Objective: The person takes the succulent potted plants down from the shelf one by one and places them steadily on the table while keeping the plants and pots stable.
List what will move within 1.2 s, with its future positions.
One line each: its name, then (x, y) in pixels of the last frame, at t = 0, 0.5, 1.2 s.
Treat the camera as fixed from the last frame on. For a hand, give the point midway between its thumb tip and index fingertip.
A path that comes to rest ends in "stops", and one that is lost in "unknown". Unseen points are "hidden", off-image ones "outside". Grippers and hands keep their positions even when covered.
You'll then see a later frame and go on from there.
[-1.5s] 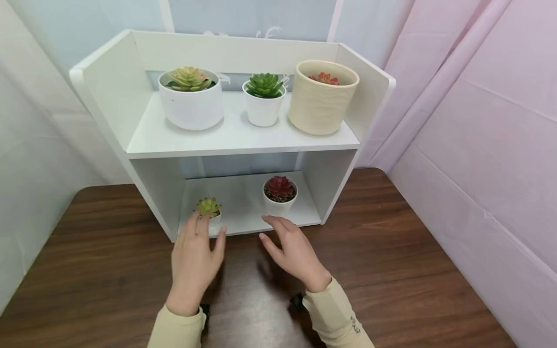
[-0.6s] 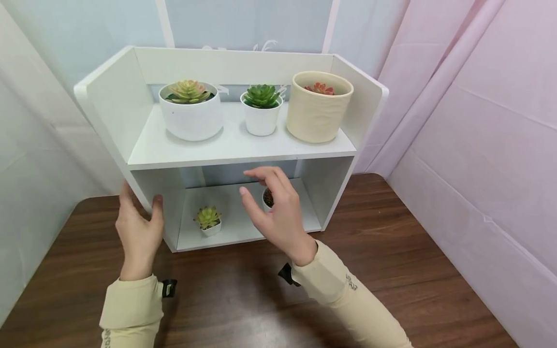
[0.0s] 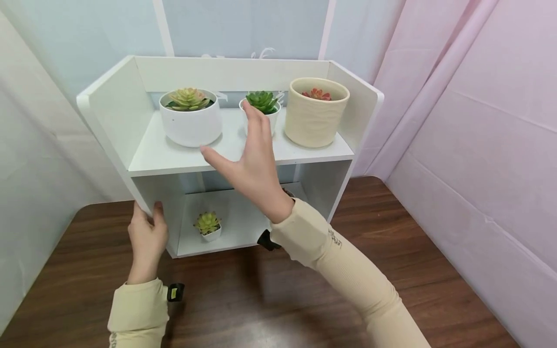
right hand: (224, 122) (207, 111) (202, 110)

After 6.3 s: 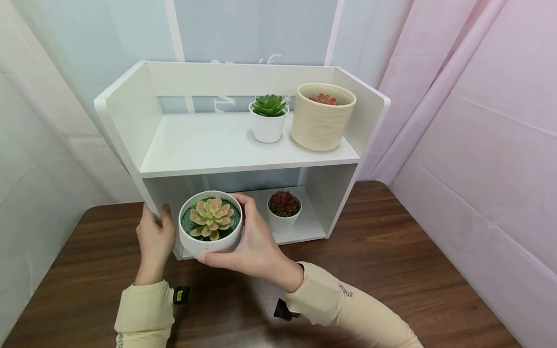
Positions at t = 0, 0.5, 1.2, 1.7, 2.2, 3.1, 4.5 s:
wide white pot with yellow-green succulent: (211, 224) (213, 240) (215, 257) (217, 263) (217, 269) (219, 271) (220, 274)
right hand: (216, 227) (220, 242) (220, 259) (221, 265) (222, 272) (225, 275) (234, 242)

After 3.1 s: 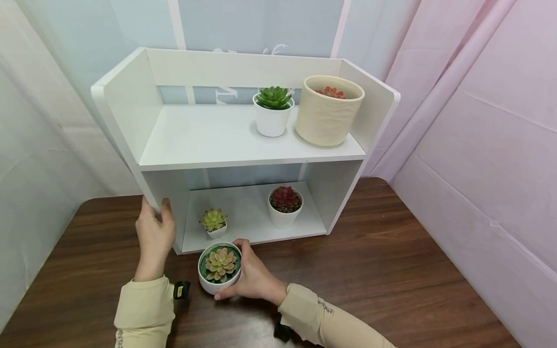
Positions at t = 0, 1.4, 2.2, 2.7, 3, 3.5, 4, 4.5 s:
right hand: (226, 271) (236, 239) (256, 202) (265, 171) (267, 152) (276, 134) (281, 124) (281, 115)

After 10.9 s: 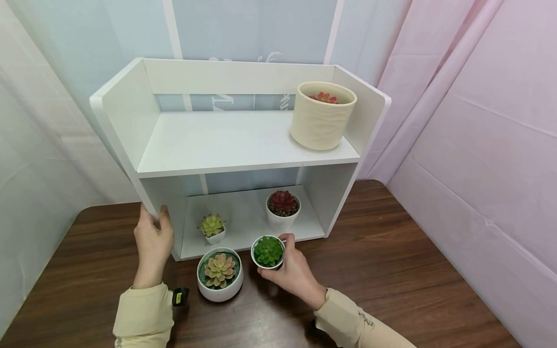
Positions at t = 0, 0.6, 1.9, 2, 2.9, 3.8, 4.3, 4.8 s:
right hand: (272, 257) (271, 261) (271, 265) (271, 265) (274, 258) (285, 229) (299, 208) (312, 189)

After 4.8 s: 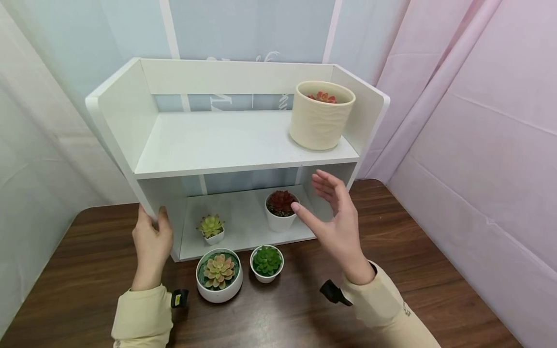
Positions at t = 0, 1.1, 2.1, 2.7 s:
right hand: (311, 189) (332, 150) (332, 132) (332, 120)

